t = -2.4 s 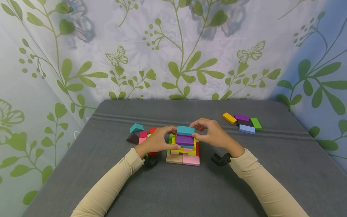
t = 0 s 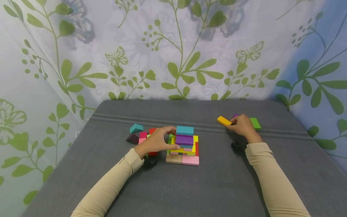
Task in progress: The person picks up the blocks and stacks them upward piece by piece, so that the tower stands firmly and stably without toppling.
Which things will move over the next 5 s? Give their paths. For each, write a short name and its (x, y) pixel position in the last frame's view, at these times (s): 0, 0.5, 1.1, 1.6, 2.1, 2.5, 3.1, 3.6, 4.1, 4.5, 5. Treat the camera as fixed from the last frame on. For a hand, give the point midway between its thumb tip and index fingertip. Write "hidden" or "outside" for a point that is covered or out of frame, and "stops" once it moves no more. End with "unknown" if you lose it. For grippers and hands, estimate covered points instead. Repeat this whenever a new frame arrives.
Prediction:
yellow rectangular block: (224, 122) (218, 114) (202, 116) (190, 129) (185, 140) stops
left hand: (182, 140) (182, 140) (182, 140) (182, 139) (181, 139) (182, 138) (183, 133) (183, 133) (182, 134) stops
right hand: (233, 125) (226, 119) (211, 119) (201, 131) (196, 142) (196, 142) (195, 137) (194, 137) (207, 135) (239, 132) (252, 132)

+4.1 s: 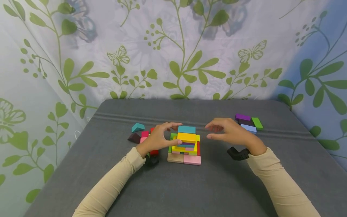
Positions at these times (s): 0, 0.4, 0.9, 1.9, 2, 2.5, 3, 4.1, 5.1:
light blue rectangular block: (249, 128) (249, 128) (248, 130) (213, 124) (208, 123) (193, 126) (187, 128) stops
dark brown rectangular block: (245, 122) (245, 122) (245, 122) (245, 122) (245, 122) (245, 122) (245, 122) hidden (238, 127)
right hand: (210, 135) (241, 132) (254, 132) (220, 126) (216, 126) (199, 128) (194, 129) (234, 118) (243, 128)

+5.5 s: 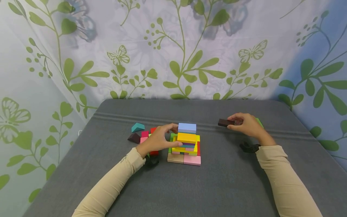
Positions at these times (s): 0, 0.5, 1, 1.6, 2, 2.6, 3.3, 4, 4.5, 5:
dark brown rectangular block: (226, 123) (213, 119) (201, 124) (189, 138) (186, 136) stops
left hand: (185, 136) (184, 137) (184, 137) (184, 137) (184, 137) (184, 131) (185, 132) (184, 134) (173, 130) (148, 159)
right hand: (231, 124) (218, 121) (208, 127) (195, 142) (193, 140) (193, 139) (194, 133) (192, 134) stops

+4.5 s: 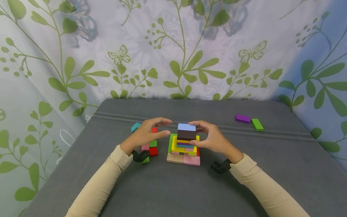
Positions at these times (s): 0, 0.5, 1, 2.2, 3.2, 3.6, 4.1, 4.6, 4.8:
small green square block: (146, 160) (146, 160) (149, 160) (164, 143) (182, 124) stops
left hand: (173, 130) (148, 158) (150, 163) (166, 146) (184, 127) (183, 123) (184, 124) (183, 124) (178, 121)

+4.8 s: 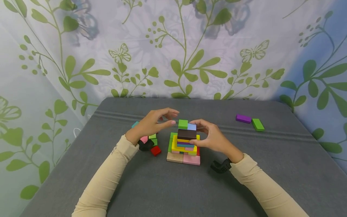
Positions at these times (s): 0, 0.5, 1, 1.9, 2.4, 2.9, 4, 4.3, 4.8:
small red square block: (156, 151) (156, 150) (161, 139) (193, 123) stops
small green square block: (155, 142) hidden hidden hidden hidden hidden (157, 144) (164, 139) (178, 132)
left hand: (179, 121) (158, 152) (163, 141) (196, 124) (194, 125) (188, 118) (159, 146) (166, 141) (179, 134)

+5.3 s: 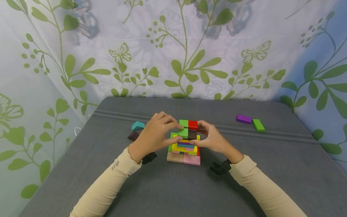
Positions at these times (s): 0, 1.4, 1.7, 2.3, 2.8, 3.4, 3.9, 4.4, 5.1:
small pink square block: (146, 148) (146, 148) (146, 146) (153, 141) (175, 130) (193, 131) stops
left hand: (184, 135) (164, 133) (149, 144) (155, 142) (179, 132) (198, 133) (196, 132) (185, 128) (185, 130)

